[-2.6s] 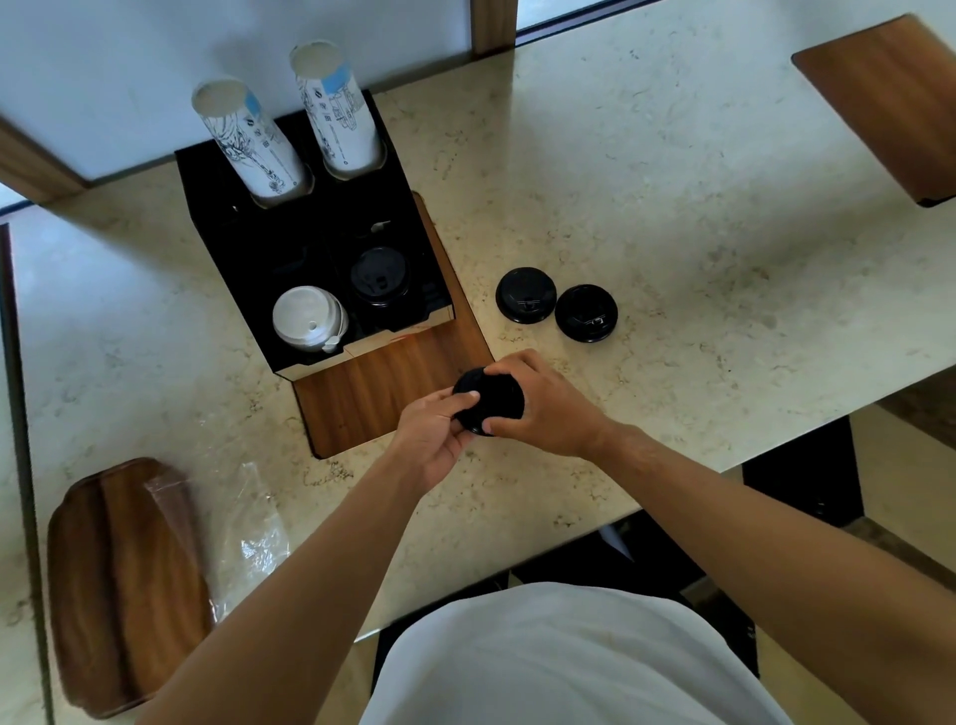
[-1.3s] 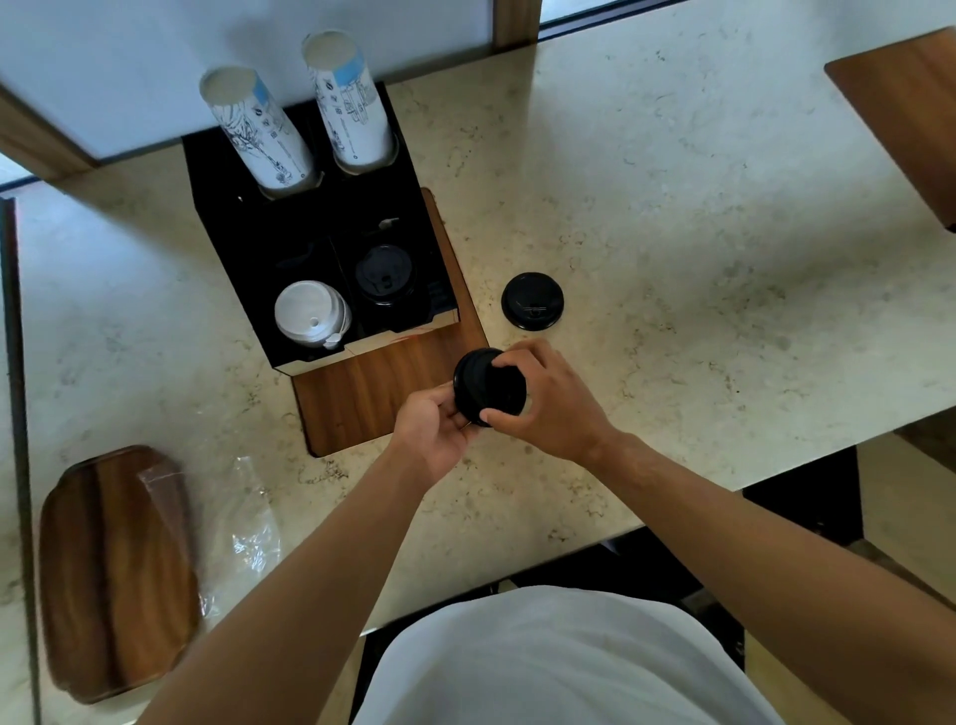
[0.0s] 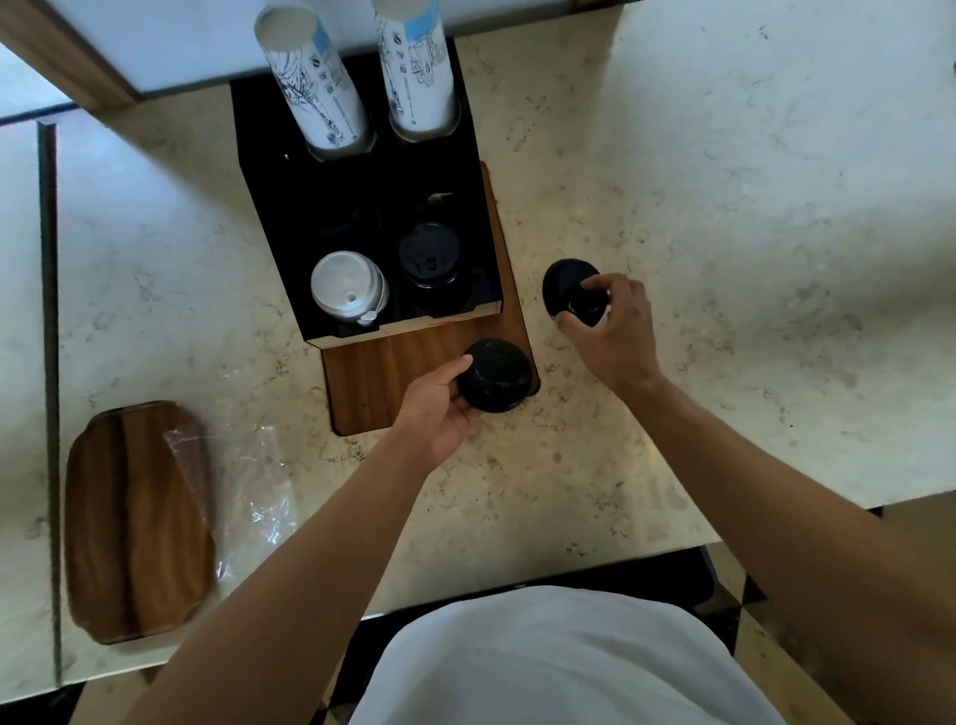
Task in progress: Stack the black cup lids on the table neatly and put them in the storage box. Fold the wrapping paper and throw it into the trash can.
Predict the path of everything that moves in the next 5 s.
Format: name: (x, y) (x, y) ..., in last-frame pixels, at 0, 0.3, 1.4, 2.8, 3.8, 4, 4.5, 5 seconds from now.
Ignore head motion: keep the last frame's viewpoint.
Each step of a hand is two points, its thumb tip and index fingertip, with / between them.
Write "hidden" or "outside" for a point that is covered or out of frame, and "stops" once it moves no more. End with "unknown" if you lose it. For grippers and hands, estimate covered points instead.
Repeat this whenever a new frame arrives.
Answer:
black cup lid: (494, 374) (473, 381) hidden hidden hidden hidden hidden hidden
black cup lid: (575, 292) (485, 368) (424, 377) (425, 237) stops
left hand: (473, 363)/(479, 363) (450, 370)/(469, 367) (400, 377)/(412, 372) (394, 244)/(389, 244) (389, 252)/(392, 254) (377, 258)/(381, 259) (279, 361)/(286, 354) (192, 488)/(191, 482)
right hand: (556, 322)/(574, 292) (488, 403)/(491, 358) (447, 363)/(456, 347) (456, 231)/(461, 219) (456, 237)/(462, 220) (462, 254)/(474, 232) (396, 347)/(399, 344) (313, 447)/(321, 461)

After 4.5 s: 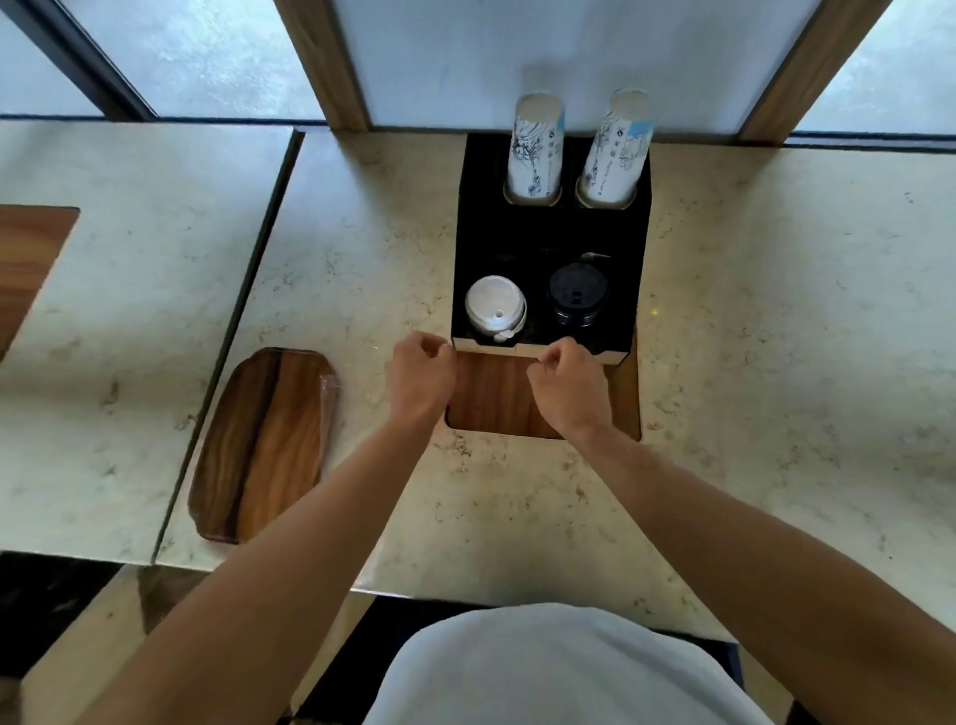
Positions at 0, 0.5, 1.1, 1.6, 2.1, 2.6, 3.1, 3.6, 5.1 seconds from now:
clear plastic wrapper: (350, 414) (350, 414) (370, 486) (411, 442) (504, 419) (522, 407) (522, 448) (526, 439) (515, 424)
left hand: (442, 343)/(446, 341) (335, 425)/(336, 420) (320, 469)/(323, 457) (354, 445)/(354, 441) (455, 427)/(465, 428) (464, 423)/(490, 415) (486, 419)/(493, 411) (497, 440)/(501, 440) (475, 446)/(479, 400)
right hand: (537, 362)/(540, 360) (435, 426)/(438, 440) (381, 471)/(390, 486) (442, 448)/(440, 462) (535, 430)/(534, 444) (565, 430)/(552, 415) (556, 416)/(549, 425) (556, 425)/(572, 392) (547, 454)/(554, 402)

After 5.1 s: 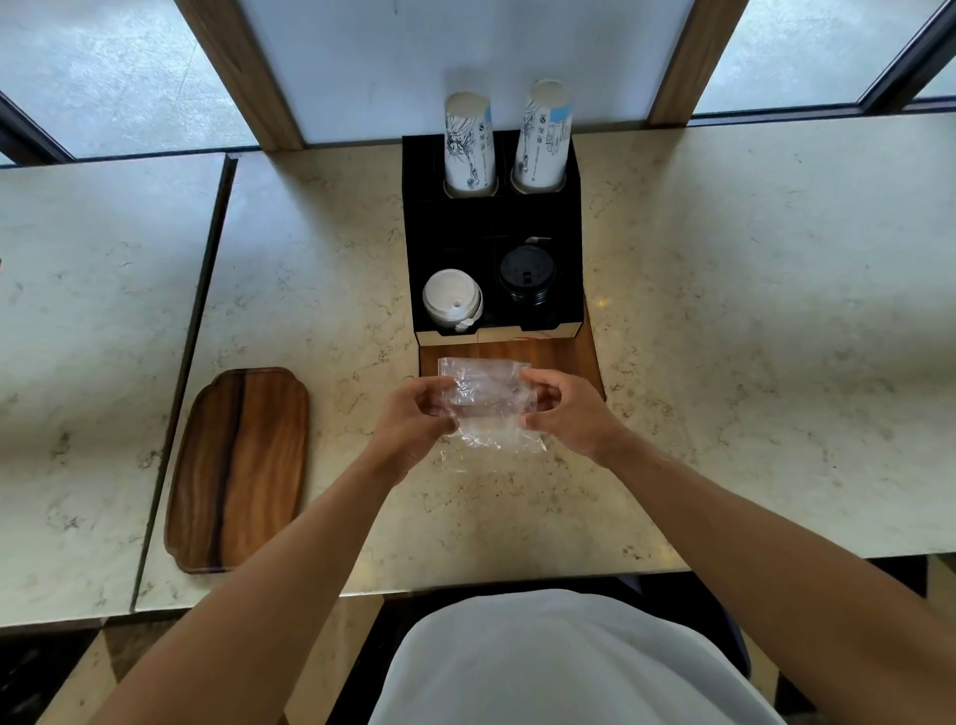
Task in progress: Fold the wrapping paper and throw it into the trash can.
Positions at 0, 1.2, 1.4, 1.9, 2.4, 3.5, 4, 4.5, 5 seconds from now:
clear plastic wrapper: (488, 407) (501, 431) (499, 420) (489, 402) (495, 403) (496, 421) (495, 409) (515, 408) (544, 419)
left hand: (453, 429)/(450, 385) (499, 442)/(490, 402) (499, 442)/(489, 431) (510, 412)/(497, 405) (478, 405)/(489, 412) (480, 399)/(493, 405) (488, 418)/(474, 387) (494, 409)/(487, 399) (523, 428)/(513, 413)
right hand: (522, 425)/(521, 376) (508, 409)/(501, 412) (499, 396)/(498, 378) (489, 412)/(488, 409) (508, 404)/(498, 411) (508, 389)/(499, 400) (504, 405)/(508, 386) (523, 404)/(522, 398) (565, 416)/(566, 405)

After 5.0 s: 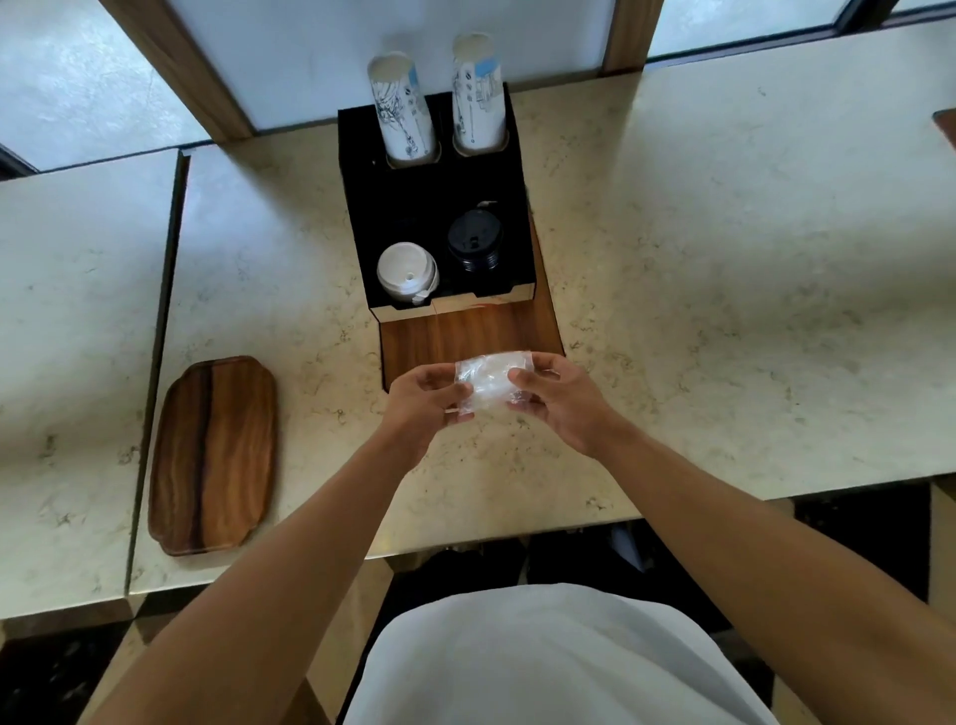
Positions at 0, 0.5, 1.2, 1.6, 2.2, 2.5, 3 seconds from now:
clear plastic wrapper: (494, 381) (584, 434) (776, 627) (802, 643) (711, 597) (687, 567) (670, 551)
left hand: (473, 391)/(465, 378) (557, 427)/(550, 405) (752, 615)/(751, 577) (793, 635)/(781, 598) (700, 575)/(704, 566) (676, 550)/(676, 542) (674, 535)/(669, 537)
right hand: (512, 376)/(519, 366) (605, 441)/(626, 437) (814, 670)/(812, 653) (816, 673)/(828, 674) (717, 623)/(719, 620) (693, 589)/(703, 590) (674, 562)/(677, 561)

